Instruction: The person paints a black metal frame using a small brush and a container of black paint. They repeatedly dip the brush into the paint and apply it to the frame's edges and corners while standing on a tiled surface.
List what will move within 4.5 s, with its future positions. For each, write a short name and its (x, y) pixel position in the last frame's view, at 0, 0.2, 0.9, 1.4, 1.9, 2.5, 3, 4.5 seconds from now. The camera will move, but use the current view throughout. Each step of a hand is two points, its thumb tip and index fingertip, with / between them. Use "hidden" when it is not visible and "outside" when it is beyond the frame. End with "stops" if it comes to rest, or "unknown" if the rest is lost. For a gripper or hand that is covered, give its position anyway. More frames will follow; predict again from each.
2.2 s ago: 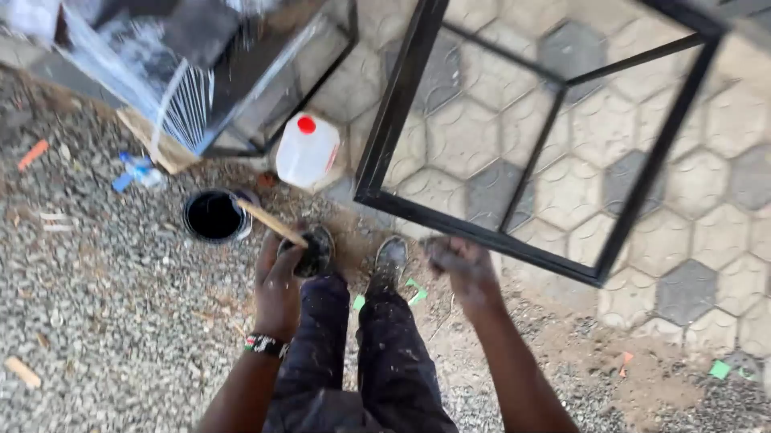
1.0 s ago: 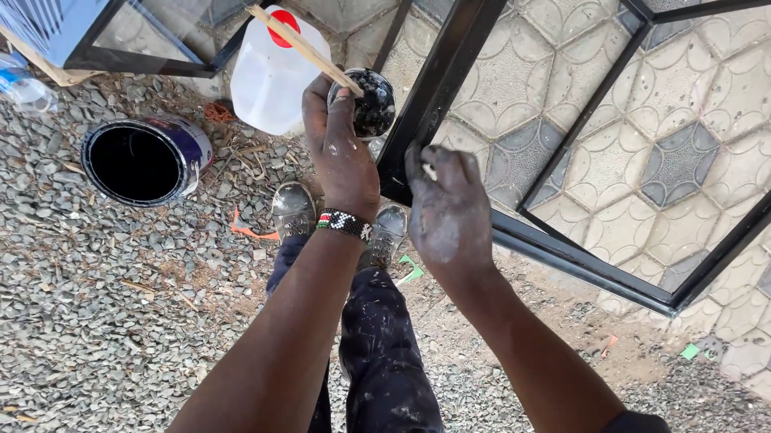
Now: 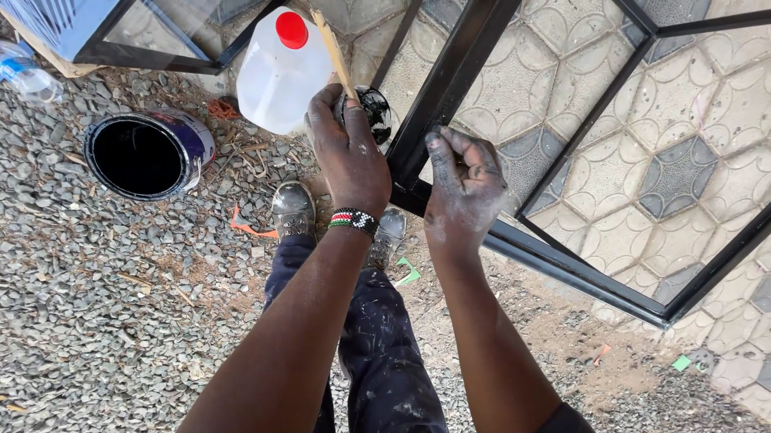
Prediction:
small cup of black paint: (366, 117) (365, 119) (365, 124) (367, 130) (366, 128) (367, 127) (369, 126) (353, 101)
wooden stick: (336, 57) (336, 57) (338, 64) (344, 67) (346, 64) (348, 64) (350, 64) (298, 66)
small black paint applicator wad: (435, 132) (434, 129) hidden hidden hidden hidden hidden (373, 102)
left hand: (348, 105)/(339, 90) (347, 105)/(337, 90) (344, 111)/(336, 98) (345, 114)/(338, 103) (350, 115)/(343, 104) (347, 112)/(338, 101) (349, 112)/(344, 101) (310, 95)/(335, 55)
right hand: (440, 139)/(442, 127) (443, 152)/(441, 129) (444, 172)/(432, 144) (417, 228)/(404, 222) (421, 186)/(409, 161) (430, 197)/(420, 178) (458, 163)/(453, 130) (368, 124)/(369, 111)

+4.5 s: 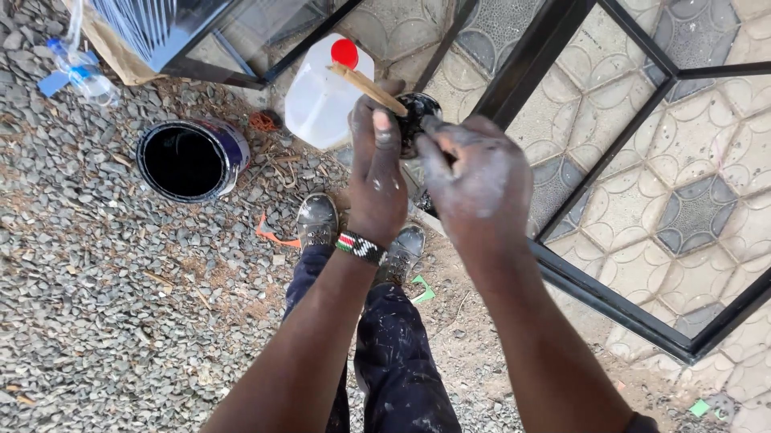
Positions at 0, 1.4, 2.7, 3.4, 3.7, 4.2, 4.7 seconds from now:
small cup of black paint: (413, 123) (417, 133) (424, 128) (420, 134) stops
wooden stick: (369, 89) (370, 76) (393, 75) (384, 82) (388, 81) (383, 84) (382, 84)
small black paint applicator wad: (429, 124) (498, 161) (493, 151) (479, 180) hidden hidden hidden
left hand: (379, 115)/(399, 81) (404, 113)/(408, 92) (411, 109)/(408, 99) (405, 114)/(403, 107) (409, 114)/(404, 105) (403, 117)/(401, 109) (401, 116)/(400, 109)
right hand: (423, 144)/(424, 132) (497, 173)/(502, 168) (461, 173)/(485, 167) (445, 205)/(476, 184) (491, 180)/(475, 148) (451, 206)/(454, 204) (455, 211)/(444, 192)

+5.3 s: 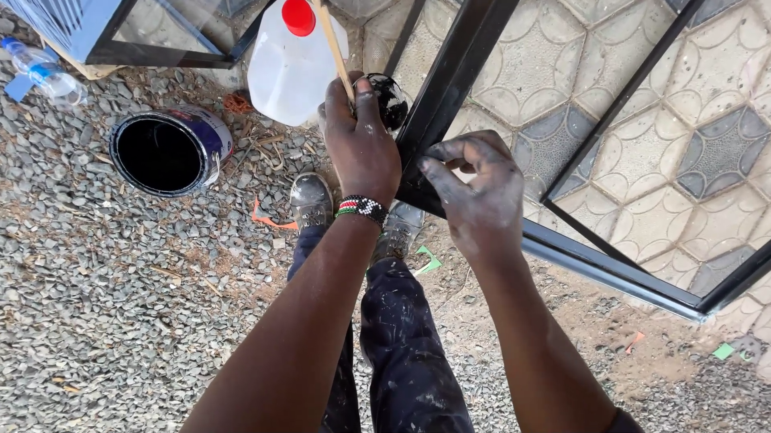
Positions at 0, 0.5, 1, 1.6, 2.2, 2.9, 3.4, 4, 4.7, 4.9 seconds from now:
small cup of black paint: (382, 102) (382, 105) (383, 104) (361, 97) (372, 96) (381, 91) stops
wooden stick: (336, 51) (335, 50) (335, 46) (304, 94) (304, 88) (321, 70) (318, 68) (313, 67) stops
small black paint applicator wad: (431, 154) (506, 63) (451, 148) (428, 121) (397, 85) (474, 110) (451, 100) hidden hidden hidden
left hand: (362, 85)/(365, 75) (360, 89)/(368, 83) (362, 84)/(364, 79) (343, 101)/(345, 67) (345, 94)/(347, 64) (357, 83)/(351, 60) (358, 82)/(350, 63) (352, 83)/(352, 69) stops
right hand: (426, 161)/(435, 162) (441, 107)/(500, 70) (413, 185)/(445, 148) (368, 89)/(380, 100) (398, 104)/(407, 82) (469, 125)/(469, 107) (456, 106)/(462, 90) (428, 171)/(421, 140) (455, 123)/(456, 91) (450, 144)/(444, 112)

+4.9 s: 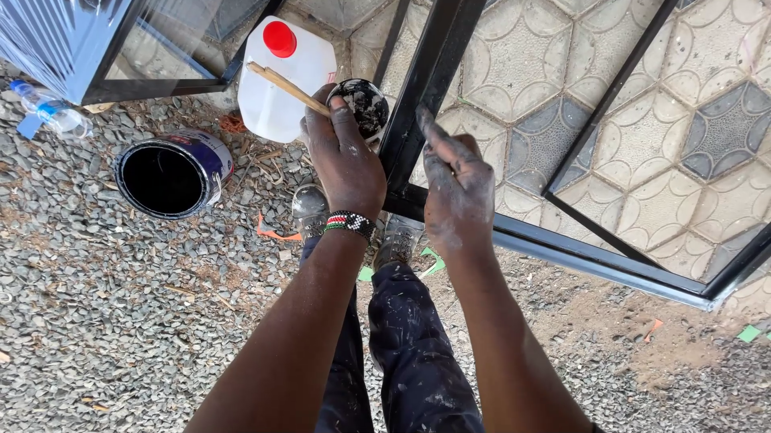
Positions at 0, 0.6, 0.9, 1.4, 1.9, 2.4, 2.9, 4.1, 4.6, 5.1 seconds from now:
small black paint applicator wad: hidden hidden hidden hidden (443, 182) (420, 164) (415, 154) (453, 187) (423, 197) (463, 214)
left hand: (331, 103)/(334, 90) (332, 105)/(335, 92) (333, 103)/(337, 90) (333, 106)/(337, 88) (333, 108)/(344, 96) (332, 105)/(345, 107) (334, 106)/(343, 98) (335, 106)/(345, 95) (335, 106)/(345, 100) (334, 105)/(345, 107)
right hand: (432, 152)/(423, 122) (420, 224)/(394, 212) (438, 149)/(440, 102) (418, 210)/(396, 172) (434, 202)/(437, 175) (419, 179)/(417, 155) (403, 165)/(419, 154) (445, 213)/(448, 189) (428, 214)/(419, 196) (438, 222)/(417, 203)

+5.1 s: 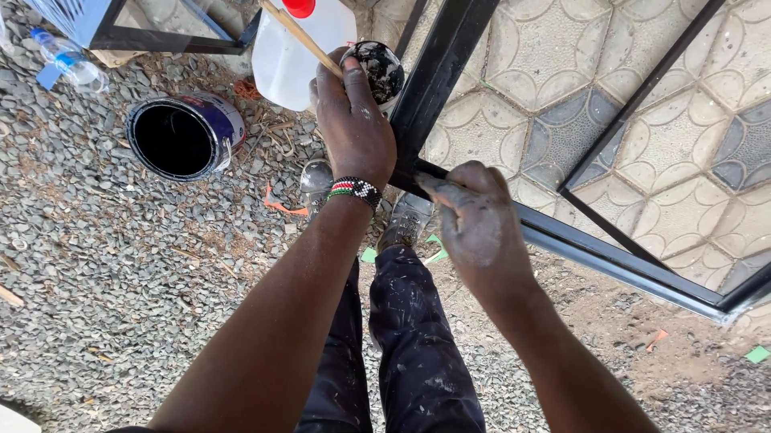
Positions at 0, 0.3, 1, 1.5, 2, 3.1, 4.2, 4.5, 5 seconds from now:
small cup of black paint: (373, 75) (373, 76) (364, 72) (377, 47) (469, 164) (482, 44) (534, 78) stops
wooden stick: (301, 38) (304, 41) (287, 42) (264, 28) (385, 162) (363, 30) (515, 40) stops
small black paint applicator wad: (473, 195) (495, 207) (466, 188) hidden hidden (550, 180) (514, 155) hidden hidden
left hand: (347, 65)/(359, 70) (345, 69)/(352, 55) (339, 66)/(342, 47) (345, 45)/outside (457, 160)/(455, 113) (457, 36)/outside (539, 53)/(526, 20) stops
right hand: (446, 202)/(425, 179) (488, 223)/(482, 196) (471, 201)/(466, 186) (480, 206)/(483, 195) (527, 261)/(533, 252) (560, 182)/(553, 170) (519, 162)/(515, 148) (506, 159)/(497, 138) (540, 191)/(550, 179)

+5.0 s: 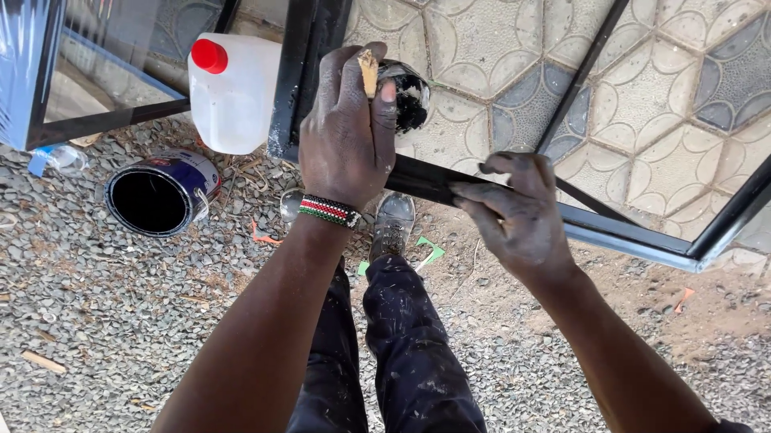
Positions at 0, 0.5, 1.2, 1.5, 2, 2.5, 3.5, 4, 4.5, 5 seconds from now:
small cup of black paint: (402, 99) (409, 104) (413, 112) (407, 122) (407, 101) (412, 103) (527, 135) (523, 130) (525, 115) (482, 112)
wooden stick: (369, 73) (385, 71) (401, 91) (393, 101) (349, 72) (366, 74) (522, 65) (546, 82) (545, 60) (481, 74)
left hand: (387, 83)/(379, 47) (400, 88)/(381, 56) (407, 97)/(397, 63) (402, 107)/(393, 74) (390, 89)/(390, 52) (400, 90)/(395, 54) (538, 97)/(544, 85) (533, 99)/(528, 113) (537, 83)/(551, 83) (485, 81)/(486, 59)
right hand: (459, 196)/(459, 185) (444, 192)/(448, 180) (457, 200)/(454, 188) (506, 218)/(504, 212) (412, 189)/(407, 170) (470, 198)/(470, 185) (513, 142)/(517, 136) (484, 122)/(476, 148) (528, 140)/(528, 136) (497, 195)/(490, 183)

